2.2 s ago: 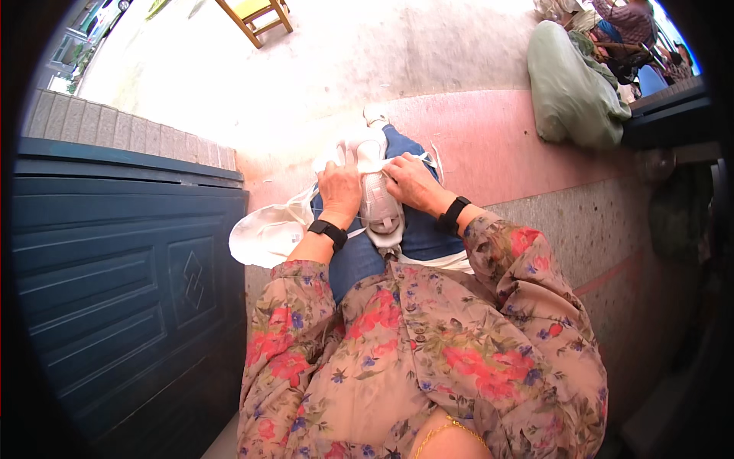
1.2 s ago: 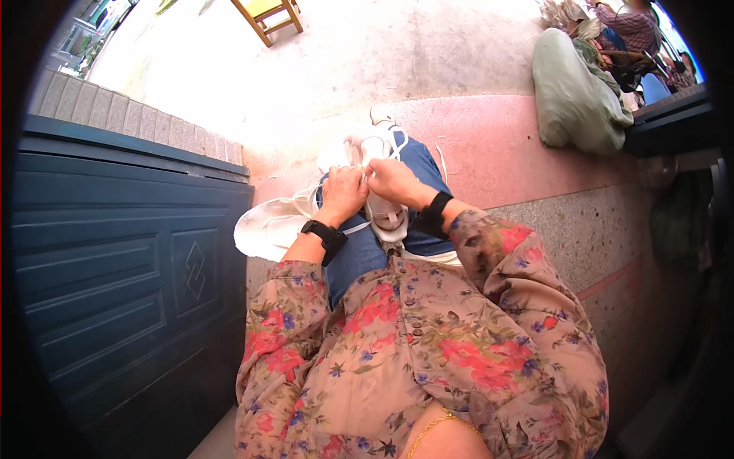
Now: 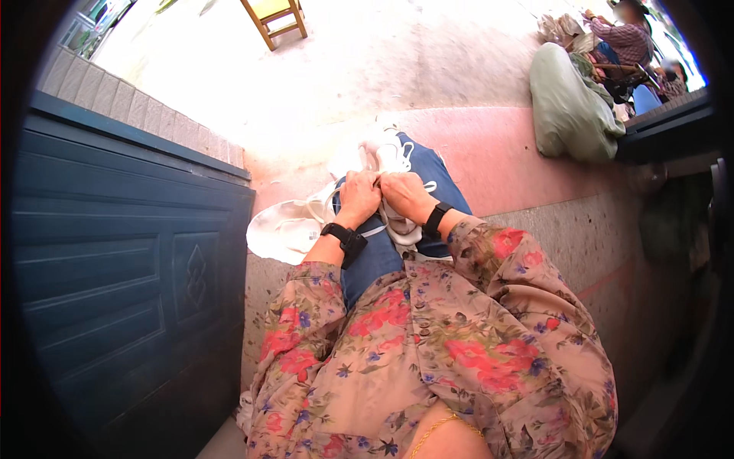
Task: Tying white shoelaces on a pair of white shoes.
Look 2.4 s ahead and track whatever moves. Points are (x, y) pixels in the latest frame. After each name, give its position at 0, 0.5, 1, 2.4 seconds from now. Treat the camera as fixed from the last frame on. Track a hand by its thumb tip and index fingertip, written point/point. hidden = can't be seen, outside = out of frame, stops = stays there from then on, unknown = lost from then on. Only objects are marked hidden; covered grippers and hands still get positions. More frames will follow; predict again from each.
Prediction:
white shoelace: (383, 169) (378, 178) (390, 179) (432, 153)
left hand: (378, 184)/(378, 178) (391, 212)/(391, 203) (388, 188)/(389, 188) (365, 166)/(368, 161)
right hand: (386, 187)/(387, 187) (408, 210)/(414, 214) (401, 184)/(389, 184) unknown

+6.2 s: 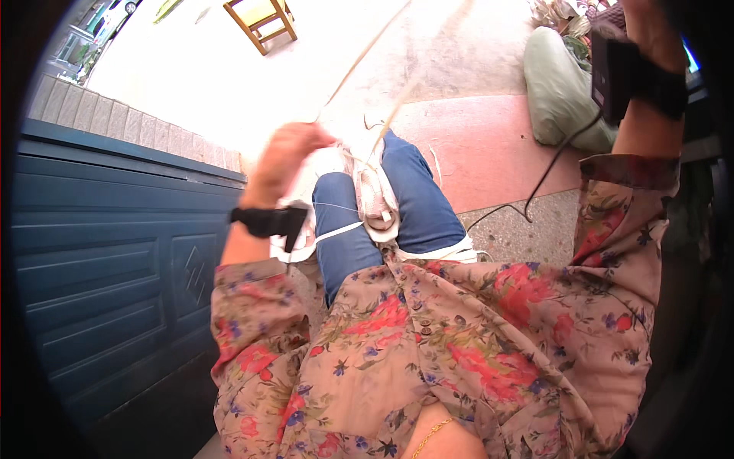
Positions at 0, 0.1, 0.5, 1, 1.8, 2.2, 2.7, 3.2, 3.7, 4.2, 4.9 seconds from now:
white shoelace: (369, 155) (372, 165) (372, 172) (372, 170) (374, 170) (371, 172) (379, 170) (381, 163) (395, 157) (381, 169) (375, 169)
left hand: (311, 126)/(326, 139) (196, 138)/(195, 157) (218, 207)/(215, 211) (358, 178)/(355, 180) (356, 175)/(355, 176) (363, 188)/(354, 185) (371, 174)/(370, 168) (369, 159)/(365, 158) (383, 161)/(382, 154) (360, 174)/(353, 171) (350, 171)/(350, 168)

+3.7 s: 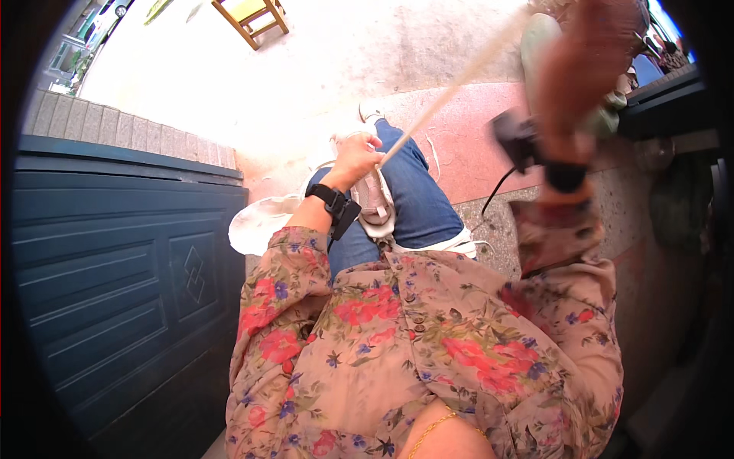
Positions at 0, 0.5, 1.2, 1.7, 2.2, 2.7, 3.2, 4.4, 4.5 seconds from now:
white shoelace: (396, 148) (381, 160) (376, 160) (374, 153) (389, 124) (374, 168) stops
left hand: (384, 152)/(382, 145) (361, 165)/(354, 162) (350, 162)/(351, 159) (353, 157)/(352, 155) (358, 135)/(366, 144) (252, 168)/(250, 175) (355, 177)/(355, 178) (361, 174)/(354, 179) (361, 175)/(354, 179)
right hand: (502, 44)/(495, 48) (409, 125)/(411, 135) (369, 177)/(365, 177) (472, 67)/(491, 94) unknown

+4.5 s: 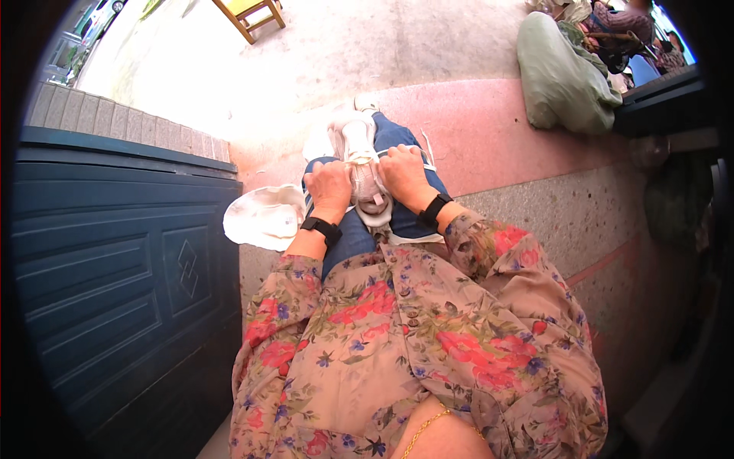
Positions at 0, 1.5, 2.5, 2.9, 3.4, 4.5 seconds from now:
left hand: (350, 170)/(343, 175) (356, 170)/(353, 170) (363, 174)/(361, 176) (368, 168)/(367, 164) (366, 175)/(365, 158) (372, 196)/(371, 191)
right hand: (378, 170)/(387, 168) (400, 124)/(398, 127) (387, 175)/(381, 162) (386, 176)/(379, 157) (385, 155)/(386, 142) (374, 171)/(373, 171)

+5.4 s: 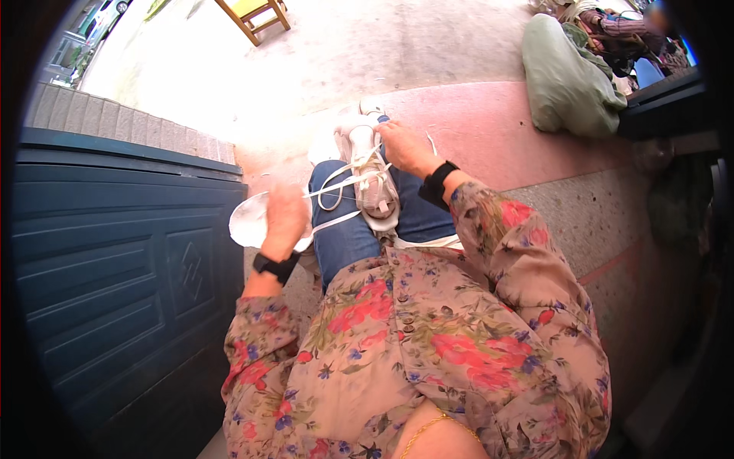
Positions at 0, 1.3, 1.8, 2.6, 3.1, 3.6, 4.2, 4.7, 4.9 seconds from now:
white shoelace: (362, 171) (354, 174) (355, 174) (378, 173) (376, 175) (372, 176) stops
left hand: (297, 200)/(298, 199) (222, 188)/(215, 177) (267, 161)/(268, 162) (335, 156)/(333, 168) (285, 148)/(289, 147) (286, 171)/(290, 169) (356, 172)/(350, 173) (356, 159)/(354, 165) (346, 165)/(343, 172)
right hand: (386, 142)/(378, 135) (395, 137)/(393, 135) (385, 181)/(394, 185) (547, 151)/(542, 163) (594, 155)/(588, 169) (427, 172)/(422, 164) (390, 175)/(396, 181) (392, 173)/(399, 177) (409, 172)/(410, 173)

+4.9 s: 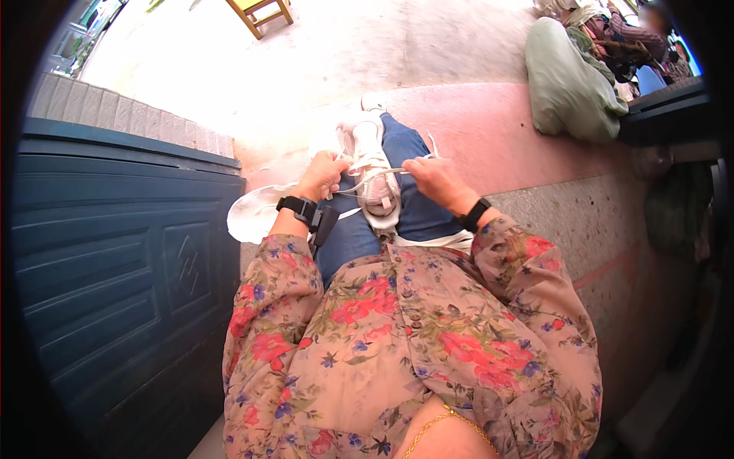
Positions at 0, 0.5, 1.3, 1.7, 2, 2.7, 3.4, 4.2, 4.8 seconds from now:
white shoelace: (374, 171) (374, 169) (376, 169) (377, 169) (372, 166) (390, 163) (374, 159) (367, 171) (361, 172)
left hand: (350, 160)/(347, 167) (351, 175)/(348, 177) (356, 181)/(354, 182) (366, 185)/(355, 188) (361, 191)/(349, 189) (392, 150)/(390, 137) (394, 137)/(381, 125) (349, 175)/(347, 175) (351, 180)/(345, 181)
right hand: (414, 169)/(415, 171) (422, 166)/(423, 172) (401, 178)/(404, 180) (397, 173)/(400, 175) (392, 181)/(389, 178) (399, 179)/(398, 175) (383, 178)/(379, 174) (374, 190)/(370, 197) (367, 184)/(361, 190)

